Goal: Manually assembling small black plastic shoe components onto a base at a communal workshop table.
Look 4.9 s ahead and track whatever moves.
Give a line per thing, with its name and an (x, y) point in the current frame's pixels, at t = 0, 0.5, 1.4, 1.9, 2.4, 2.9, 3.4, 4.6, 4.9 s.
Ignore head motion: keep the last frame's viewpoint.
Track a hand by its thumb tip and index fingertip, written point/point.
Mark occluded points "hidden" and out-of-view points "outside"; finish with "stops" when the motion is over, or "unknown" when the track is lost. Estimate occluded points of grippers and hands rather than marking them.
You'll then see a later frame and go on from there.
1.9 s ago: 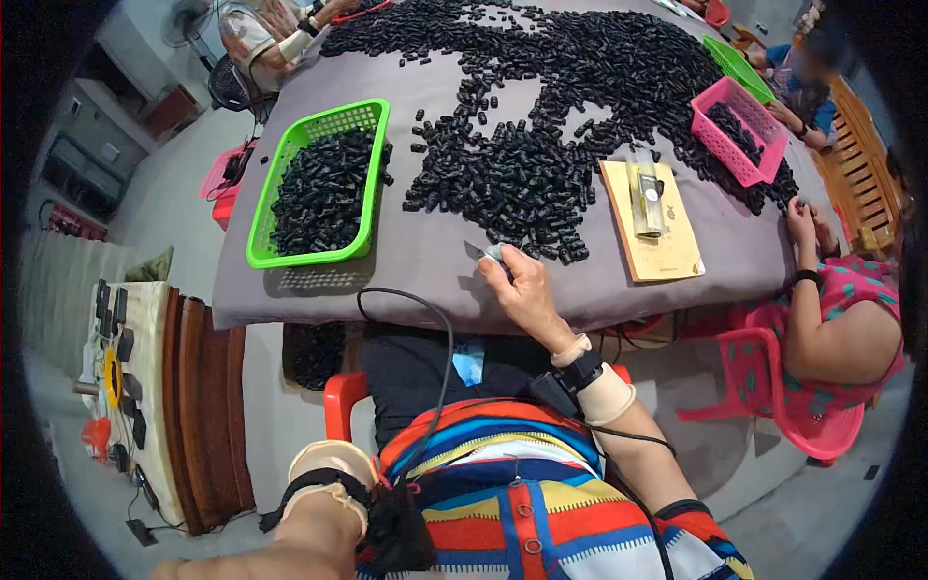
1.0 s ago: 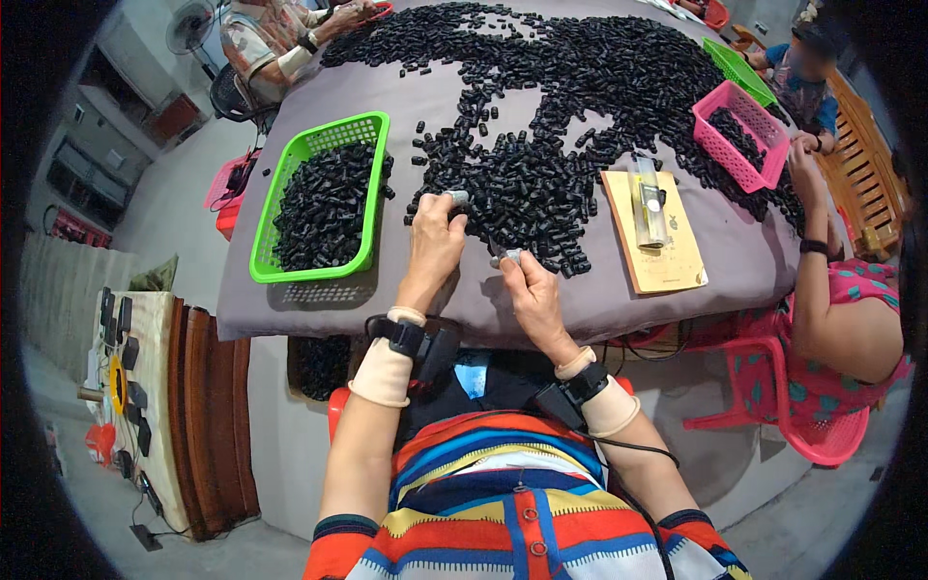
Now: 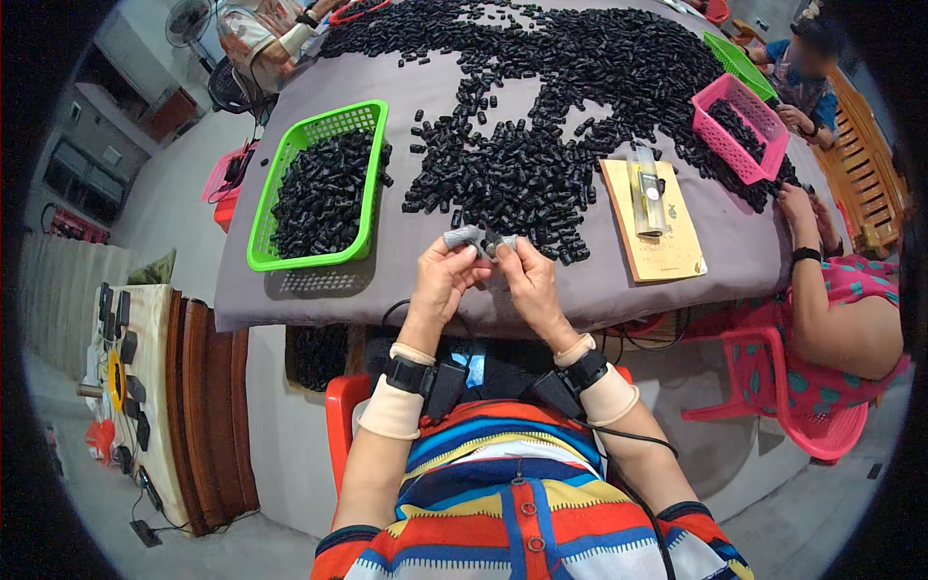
small trimming knife: (494, 241) (477, 253) (469, 260) (469, 256) (485, 245) (493, 243) (485, 248) (470, 260) (466, 261)
small black plastic part: (480, 248) (467, 247) (466, 247) (466, 247) (454, 247) (477, 255) (478, 258) (464, 251) (465, 252)
right hand: (501, 248)/(505, 261) (488, 261)/(498, 267) (483, 268)/(490, 269) (477, 265)/(491, 268) (490, 257)/(501, 265) (497, 253)/(502, 261) (494, 257)/(499, 260) (480, 270)/(493, 271) (481, 268)/(493, 271)

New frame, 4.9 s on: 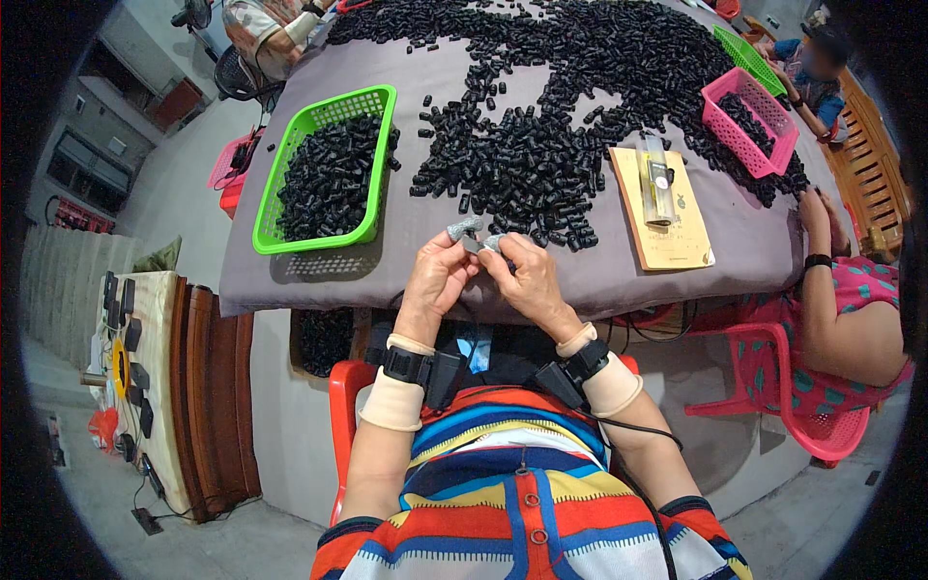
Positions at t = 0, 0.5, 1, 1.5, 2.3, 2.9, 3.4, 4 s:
small trimming knife: (474, 245) (473, 245) (471, 244) (473, 244) (472, 245) (500, 229) stops
small black plastic part: (473, 236) (472, 235) (471, 234) (471, 234) (472, 236) (449, 227) hidden hidden
left hand: (465, 237)/(473, 223) (466, 237)/(474, 225) (468, 236)/(476, 225) (468, 237)/(476, 229) (467, 238)/(476, 229) (444, 223)/(445, 208) (432, 196)/(430, 182) (472, 221)/(469, 214)
right hand: (489, 253)/(500, 256) (488, 253)/(498, 256) (482, 252)/(495, 255) (482, 252)/(496, 255) (484, 253)/(497, 257) (505, 237)/(513, 250) stops

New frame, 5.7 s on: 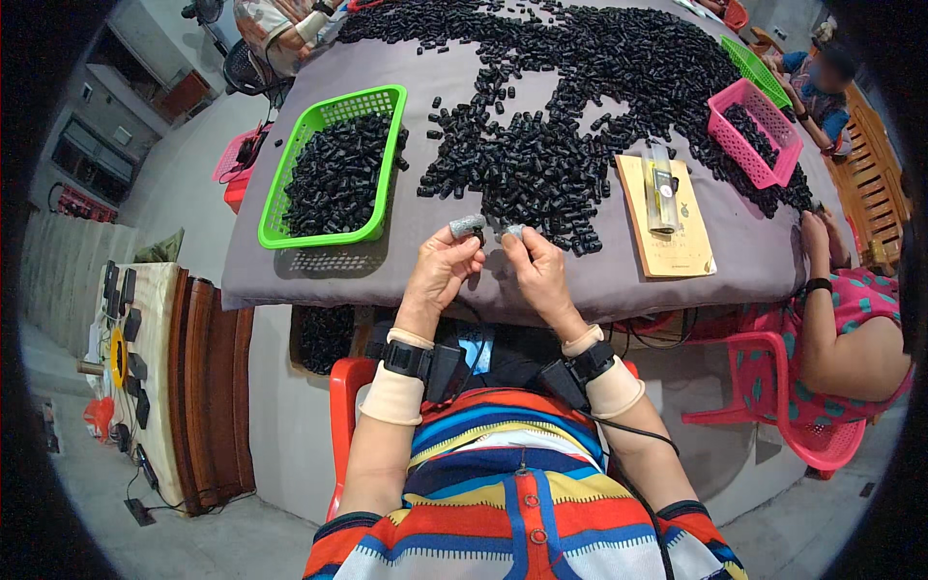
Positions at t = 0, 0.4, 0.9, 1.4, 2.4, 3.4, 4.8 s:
small trimming knife: (500, 229) (481, 246) (480, 245) (476, 246) (475, 244) (474, 241) (498, 236)
small black plastic part: (477, 236) (472, 236) (474, 234) (473, 234) (477, 235) (477, 234) (449, 222)
left hand: (475, 240)/(476, 224) (468, 241)/(475, 219) (469, 241)/(478, 221) (471, 237)/(479, 224) (474, 237)/(482, 227) (475, 239)/(482, 229) (444, 218)/(446, 204)
right hand: (505, 239)/(513, 249) (491, 254)/(502, 258) (489, 253)/(504, 259) (489, 254)/(502, 259) (484, 252)/(497, 258) (483, 251)/(498, 256) (499, 248)/(510, 254)

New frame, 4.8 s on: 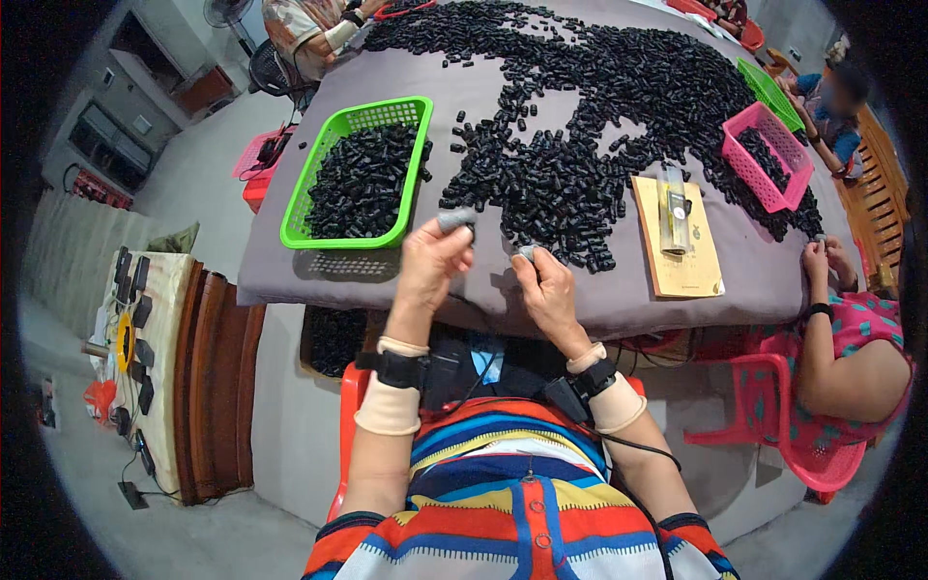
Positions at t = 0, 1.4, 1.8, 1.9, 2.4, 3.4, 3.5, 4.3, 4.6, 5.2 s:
small trimming knife: (515, 249) (500, 252) (507, 248) (522, 243) (542, 243) (528, 242) (528, 242) (527, 237) (528, 238) (532, 257)
small black plastic part: hidden hidden hidden hidden (523, 242) (507, 249) (509, 251) (498, 247) (495, 247) (502, 253)
right hand: (516, 261)/(526, 268) (507, 263)/(521, 269) (517, 258)/(527, 267) (526, 253)/(533, 263) (566, 236)/(554, 259) (537, 246)/(538, 266) (533, 248)/(536, 268) (532, 247)/(533, 259) (531, 247)/(527, 263) (512, 259)/(520, 256)

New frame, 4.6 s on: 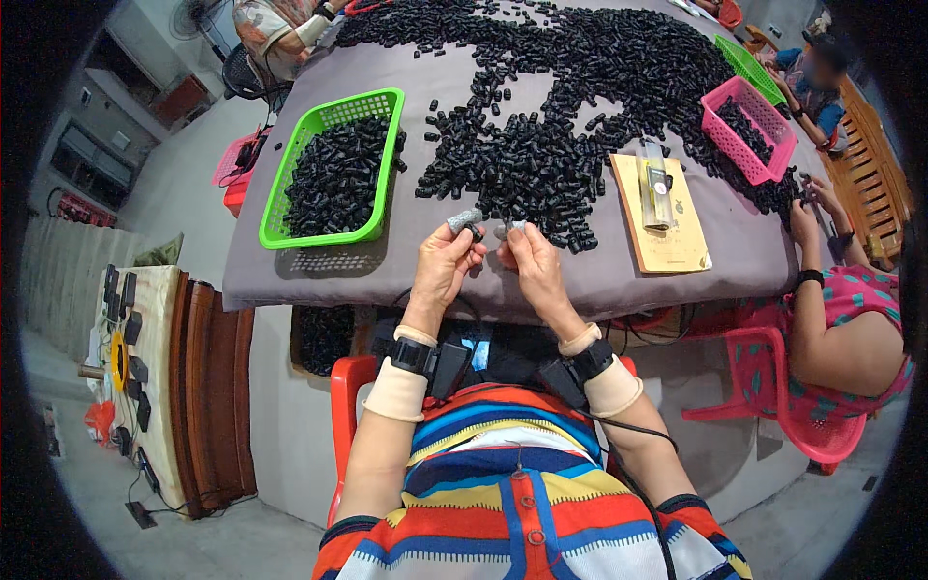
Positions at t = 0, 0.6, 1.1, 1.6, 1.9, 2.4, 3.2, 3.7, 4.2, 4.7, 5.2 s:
small trimming knife: (508, 222) (513, 241) (522, 238) (491, 243) (482, 246) stops
left hand: (468, 230)/(474, 217) (477, 236)/(482, 224) (491, 244)/(498, 234) (471, 234)/(478, 226) stops
right hand: (511, 231)/(508, 247) (493, 244)/(501, 241) (500, 239)/(508, 235) (499, 251)/(510, 257) (492, 252)/(501, 257) stops

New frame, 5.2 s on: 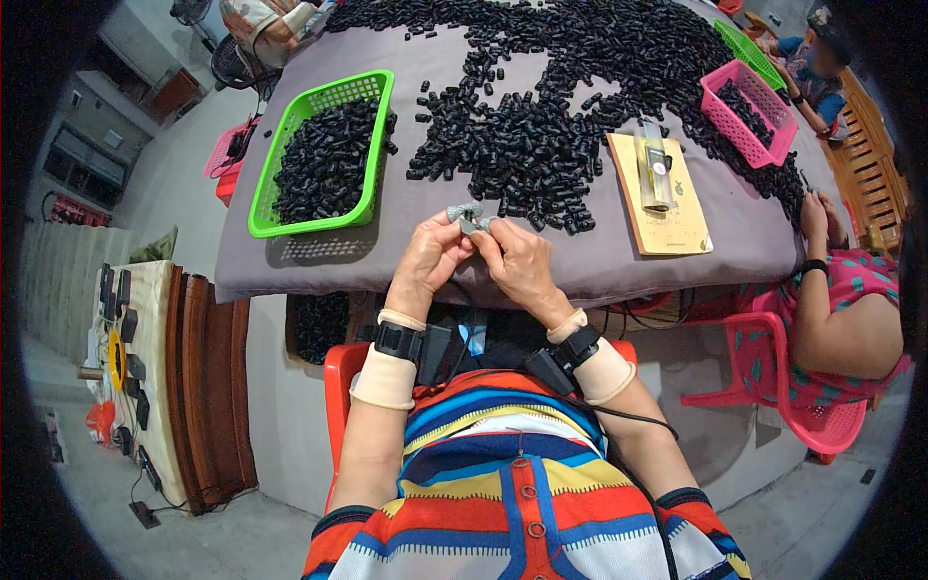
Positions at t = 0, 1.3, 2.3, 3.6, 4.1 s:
small trimming knife: (470, 228) (522, 204) (519, 200) (474, 226) (472, 225)
left hand: (465, 220)/(473, 209) (378, 151)/(372, 137) (486, 218)/(485, 199) (462, 217)/(473, 206) (464, 217)/(474, 207)
right hand: (479, 235)/(492, 239) (535, 198)/(523, 225) (527, 202)/(519, 228) (483, 233)/(496, 239) (483, 231)/(496, 241)

